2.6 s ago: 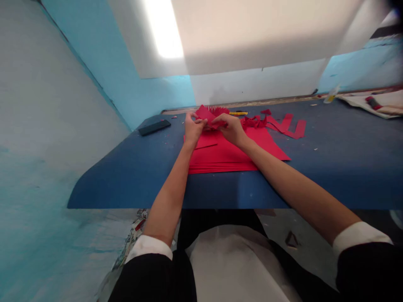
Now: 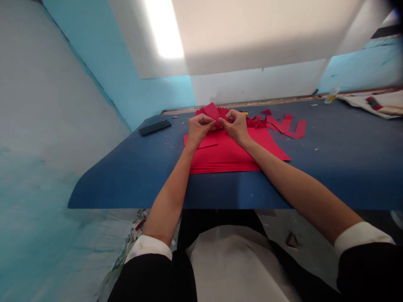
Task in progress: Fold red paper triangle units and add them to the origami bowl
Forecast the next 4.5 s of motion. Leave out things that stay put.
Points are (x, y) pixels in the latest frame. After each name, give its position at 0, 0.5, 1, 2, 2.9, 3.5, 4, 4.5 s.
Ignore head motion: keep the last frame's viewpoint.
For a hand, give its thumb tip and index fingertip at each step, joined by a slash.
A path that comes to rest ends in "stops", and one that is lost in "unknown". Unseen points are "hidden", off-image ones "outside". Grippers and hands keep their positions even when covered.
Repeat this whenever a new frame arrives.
small red paper piece: (212, 112) (211, 113) (213, 116) (216, 113) (215, 128) (214, 129) (214, 123) (219, 120)
left hand: (220, 120)/(212, 122) (221, 120)/(211, 125) (220, 121)/(210, 121) (213, 114)/(207, 115) (218, 120)/(212, 128) (218, 121)/(212, 129) (214, 113)/(208, 122) (221, 123)/(215, 126)
right hand: (215, 118)/(227, 122) (213, 117)/(227, 122) (210, 122)/(222, 118) (208, 130)/(218, 124) (212, 124)/(221, 123) (217, 127)/(219, 128) (216, 115)/(222, 123) (213, 118)/(223, 122)

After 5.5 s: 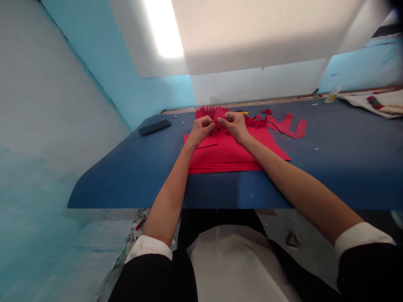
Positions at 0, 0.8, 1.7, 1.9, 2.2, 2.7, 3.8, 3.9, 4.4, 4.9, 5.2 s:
small red paper piece: (219, 118) (221, 119) (222, 119) (222, 119) (221, 121) (223, 125) (219, 123) (219, 123) (222, 126) (215, 122) (215, 123)
left hand: (219, 122)/(213, 126) (218, 128)/(214, 130) (221, 128)/(213, 131) (221, 128)/(213, 131) (224, 128)/(214, 132) (221, 131)/(215, 133) (226, 124)/(215, 132) (224, 126)/(216, 133) (221, 131)/(214, 136) (214, 116)/(208, 126) (212, 117)/(209, 127)
right hand: (212, 116)/(225, 123) (210, 123)/(219, 121) (212, 122)/(221, 121) (213, 119)/(222, 122) (212, 115)/(224, 121) (215, 112)/(225, 118) (215, 114)/(226, 123) (212, 118)/(227, 124) (217, 118)/(222, 121) (216, 120)/(215, 121) (213, 123)/(215, 123)

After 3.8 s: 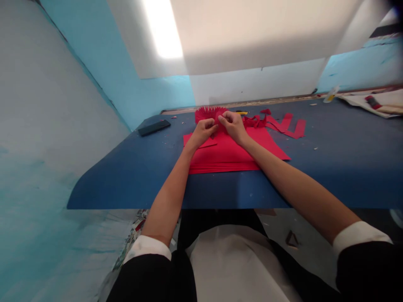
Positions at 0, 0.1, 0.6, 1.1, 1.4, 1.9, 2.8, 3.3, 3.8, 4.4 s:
left hand: (225, 125)/(214, 132) (223, 127)/(215, 133) (220, 131)/(213, 136) (213, 116)/(207, 127) (211, 117)/(208, 127) (220, 117)/(213, 122) (221, 128)/(217, 126) (216, 131)/(212, 131) (222, 126)/(214, 132) (222, 126)/(216, 125)
right hand: (214, 115)/(226, 123) (211, 118)/(226, 124) (216, 118)/(221, 121) (215, 120)/(214, 121) (212, 123)/(214, 123) (214, 118)/(223, 121) (210, 120)/(221, 124) (212, 122)/(223, 125) (218, 119)/(224, 125) (216, 113)/(221, 124)

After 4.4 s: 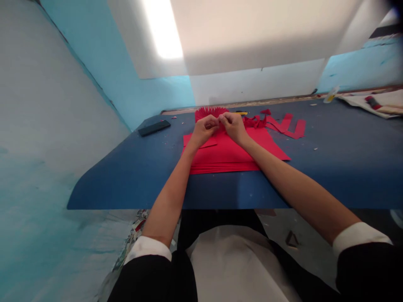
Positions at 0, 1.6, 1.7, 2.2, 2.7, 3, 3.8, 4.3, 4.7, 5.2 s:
left hand: (222, 126)/(216, 125) (213, 125)/(217, 124) (213, 126)/(218, 124) (215, 128)/(215, 125) (211, 125)/(211, 122) (218, 124)/(215, 125) (219, 116)/(213, 129) (218, 120)/(212, 125) stops
right hand: (216, 114)/(221, 125) (216, 118)/(217, 121) (217, 117)/(217, 120) (217, 114)/(219, 118) (213, 118)/(217, 119) stops

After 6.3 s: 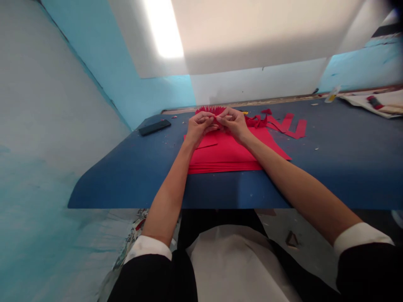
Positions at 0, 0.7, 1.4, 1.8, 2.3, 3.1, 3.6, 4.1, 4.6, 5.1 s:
left hand: (217, 113)/(212, 117) (221, 119)/(211, 117) (223, 118)/(212, 126) (220, 121)/(209, 125) (220, 116)/(213, 123) (217, 116)/(214, 120) (221, 118)/(214, 122) (220, 117)/(212, 124) (221, 119)/(213, 119) (221, 122)/(213, 127)

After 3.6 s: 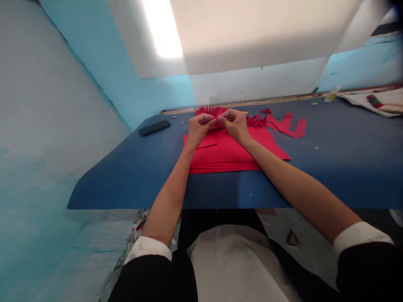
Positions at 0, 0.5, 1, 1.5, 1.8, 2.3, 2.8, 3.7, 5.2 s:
left hand: (221, 118)/(214, 122) (220, 117)/(212, 124) (220, 119)/(213, 119) (221, 122)/(213, 127) (211, 127)/(210, 128) (220, 121)/(214, 129) (220, 119)/(211, 129) (215, 115)/(208, 130) (222, 116)/(214, 128)
right hand: (213, 116)/(220, 120) (213, 116)/(220, 120) (212, 115)/(221, 114) (212, 119)/(220, 114) (212, 122)/(218, 128) (212, 118)/(221, 132) (215, 118)/(222, 132) (214, 116)/(221, 130) (217, 120)/(218, 122)

